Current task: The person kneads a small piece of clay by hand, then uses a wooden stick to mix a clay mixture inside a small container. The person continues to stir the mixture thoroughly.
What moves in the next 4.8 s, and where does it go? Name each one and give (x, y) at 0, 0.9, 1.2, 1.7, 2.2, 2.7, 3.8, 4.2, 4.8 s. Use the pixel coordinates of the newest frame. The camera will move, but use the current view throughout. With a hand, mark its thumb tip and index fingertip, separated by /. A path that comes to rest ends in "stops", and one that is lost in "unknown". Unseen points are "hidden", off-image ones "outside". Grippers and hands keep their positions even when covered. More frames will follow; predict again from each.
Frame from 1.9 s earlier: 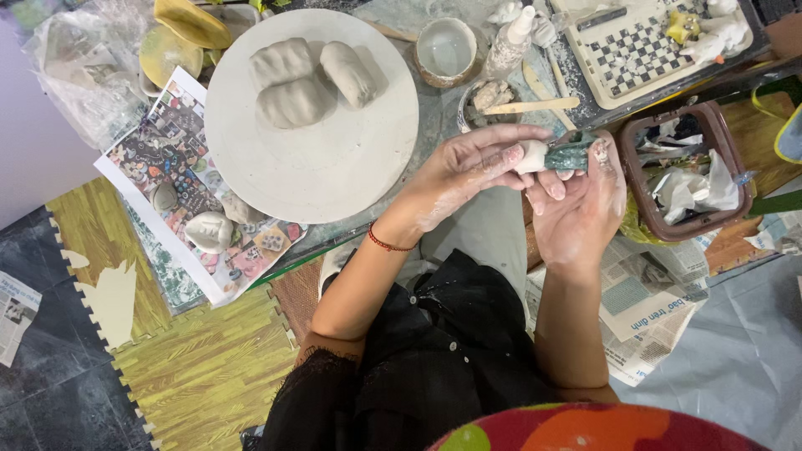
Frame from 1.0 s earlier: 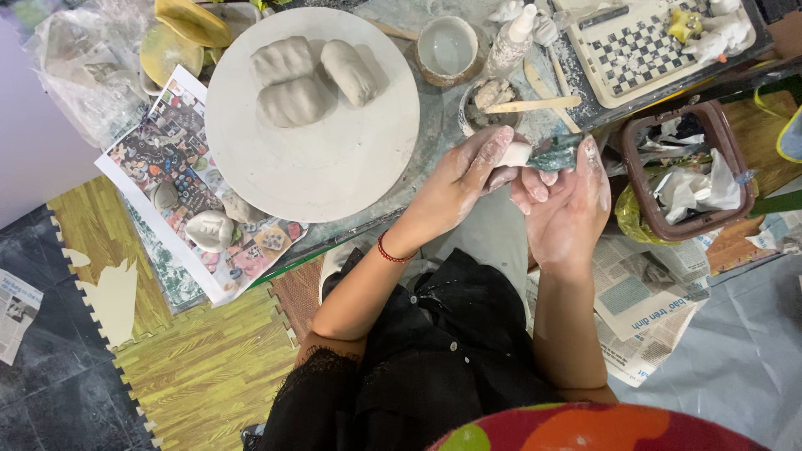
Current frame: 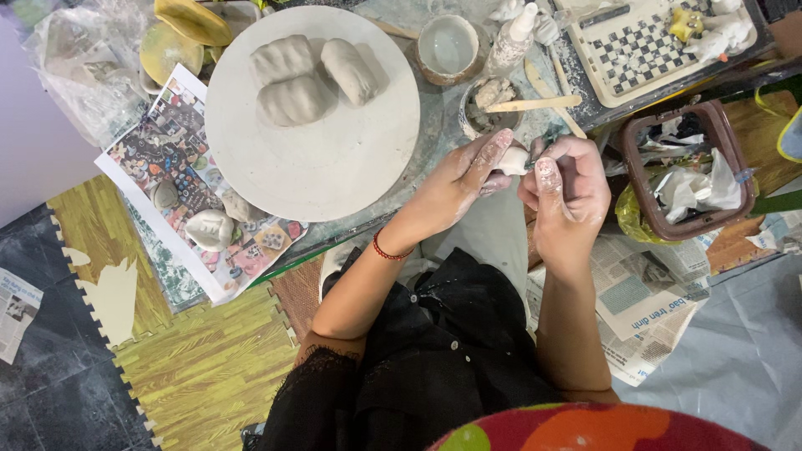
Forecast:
small white clay piece: (513, 160) (507, 158) (504, 163) (513, 167) (591, 176) (639, 178) hidden hidden (495, 88)
dark green wrapper scrap: (543, 149) (547, 153) (552, 162) (569, 155) (677, 170) hidden hidden hidden hidden
left hand: (501, 150)/(519, 143) (494, 145)/(513, 140) (496, 147)/(504, 140) (500, 155)/(514, 158) (571, 184)/(594, 156) (630, 157)/(646, 188) (518, 112)/(518, 113) (508, 99)/(509, 101) (490, 91)/(490, 94)
right hand: (544, 161)/(548, 156) (522, 176)/(538, 157) (520, 179)/(532, 170) (543, 175)/(556, 168) (657, 182)/(700, 161) (717, 169)/(720, 149) (525, 108)/(536, 116) (519, 99)/(522, 106) (525, 106)/(533, 104)

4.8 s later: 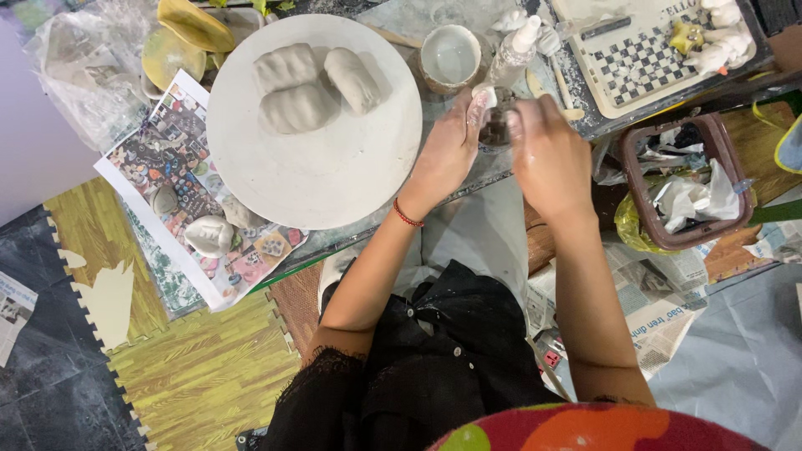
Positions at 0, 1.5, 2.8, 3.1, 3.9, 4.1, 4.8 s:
small white clay piece: (485, 99) (495, 116) hidden hidden hidden hidden hidden
left hand: (480, 102)/(480, 105) (486, 108)/(492, 98) (486, 114)/(487, 99) (489, 114)/(490, 94) (506, 124)/(510, 116) (503, 132)/(513, 119) (508, 131)/(512, 130)
right hand: (514, 117)/(522, 116) (510, 101)/(510, 111) (500, 105)/(487, 119) (506, 104)/(491, 114) (520, 114)/(518, 124) (510, 123)/(517, 136) (521, 118)/(518, 133)

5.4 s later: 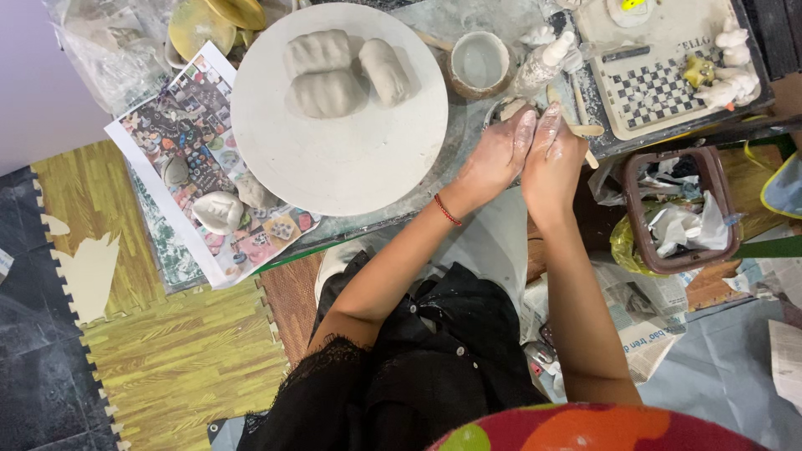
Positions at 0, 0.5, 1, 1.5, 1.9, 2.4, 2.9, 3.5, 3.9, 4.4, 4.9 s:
small white clay piece: hidden (560, 118) (524, 133) hidden hidden hidden hidden hidden hidden hidden hidden
wooden stirring stick: (581, 130) (581, 130) (553, 132) (529, 134) (526, 176) (553, 193) (525, 165) (502, 151) (523, 156) (512, 155) (509, 181)
left hand: (529, 121)/(535, 124) (523, 140)/(522, 86) (523, 165)/(488, 90) (513, 187)/(473, 118) (515, 190)/(477, 120) (511, 182)/(474, 116) (509, 185)/(475, 121) (509, 187)/(474, 125) (511, 190)/(475, 127) (513, 189)/(484, 128) (514, 192)/(484, 127)
right hand: (549, 110)/(536, 128) (566, 107)/(580, 122) (514, 140)/(537, 128) (517, 177)/(541, 155) (552, 208)/(547, 197) (570, 226)/(582, 217) (526, 186)/(541, 186) (559, 177)/(542, 205) (586, 192)/(582, 218) (592, 181)/(556, 214) (613, 214)/(571, 224)

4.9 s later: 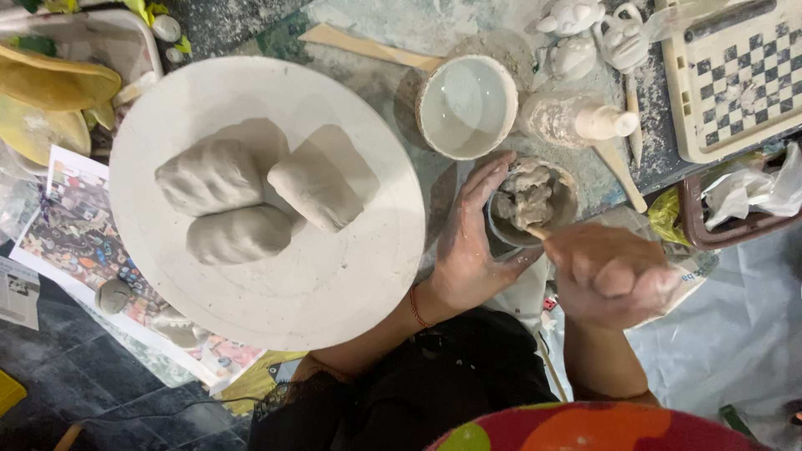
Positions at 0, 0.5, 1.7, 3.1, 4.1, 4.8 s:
wooden stirring stick: (540, 233) (578, 232) (578, 252) (561, 253) (596, 245) (546, 250)
right hand: (705, 300)/(634, 306) (751, 297)/(678, 309) (718, 312)/(672, 315) (712, 331)/(633, 328) (754, 372)/(721, 345) (638, 322)/(588, 315)

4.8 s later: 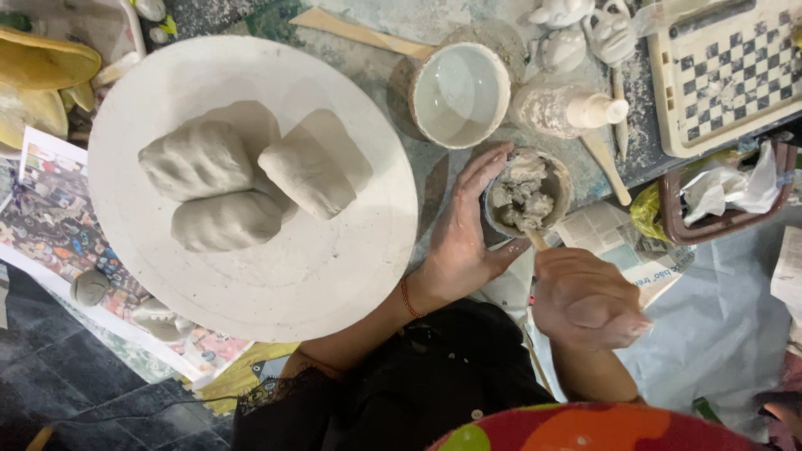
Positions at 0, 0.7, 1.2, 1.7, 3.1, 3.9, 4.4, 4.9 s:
wooden stirring stick: (539, 241) (567, 233) (579, 181) (553, 201) (542, 220) (580, 210) (548, 216) (543, 211)
left hand: (533, 238)/(502, 155) (542, 241)/(506, 158) (536, 241)/(506, 156) (534, 247)/(504, 157) (535, 248)/(510, 160) (552, 240)/(521, 149) (552, 238)/(526, 142) (551, 236)/(529, 141)
right hand: (626, 311)/(578, 305) (749, 328)/(666, 303) (745, 188)/(676, 226) (719, 173)/(682, 226) (618, 294)/(584, 291) (697, 275)/(664, 271) (665, 257)/(633, 255) (644, 264)/(614, 259)

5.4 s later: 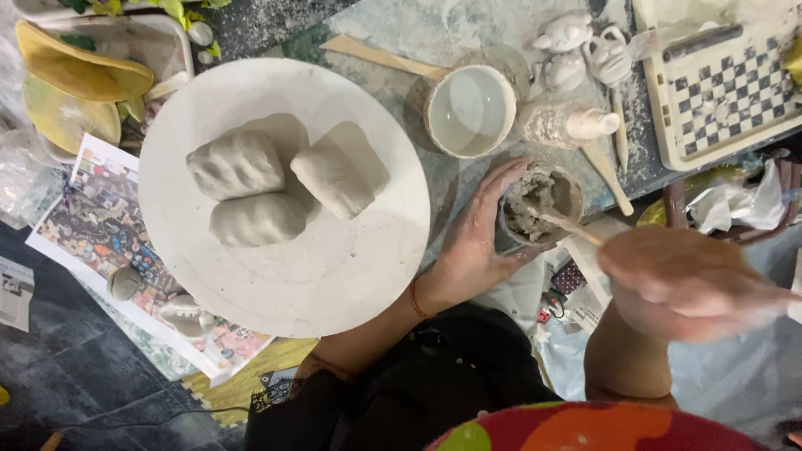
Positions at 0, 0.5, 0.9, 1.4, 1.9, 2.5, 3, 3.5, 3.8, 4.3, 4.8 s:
wooden stirring stick: (579, 231) (569, 230) (553, 232) (595, 228) (535, 204) (594, 227) (615, 261) (622, 213) (623, 213) (552, 198) (573, 208)
right hand: (667, 272)/(637, 270) (715, 266)/(660, 277) (689, 287)/(626, 284) (788, 313)/(693, 299) (619, 233)/(605, 269) (772, 290)/(682, 297) (670, 316)/(608, 253) (688, 211)/(631, 216) (674, 212)/(649, 212) (595, 233)/(580, 235) (650, 246)/(618, 241)

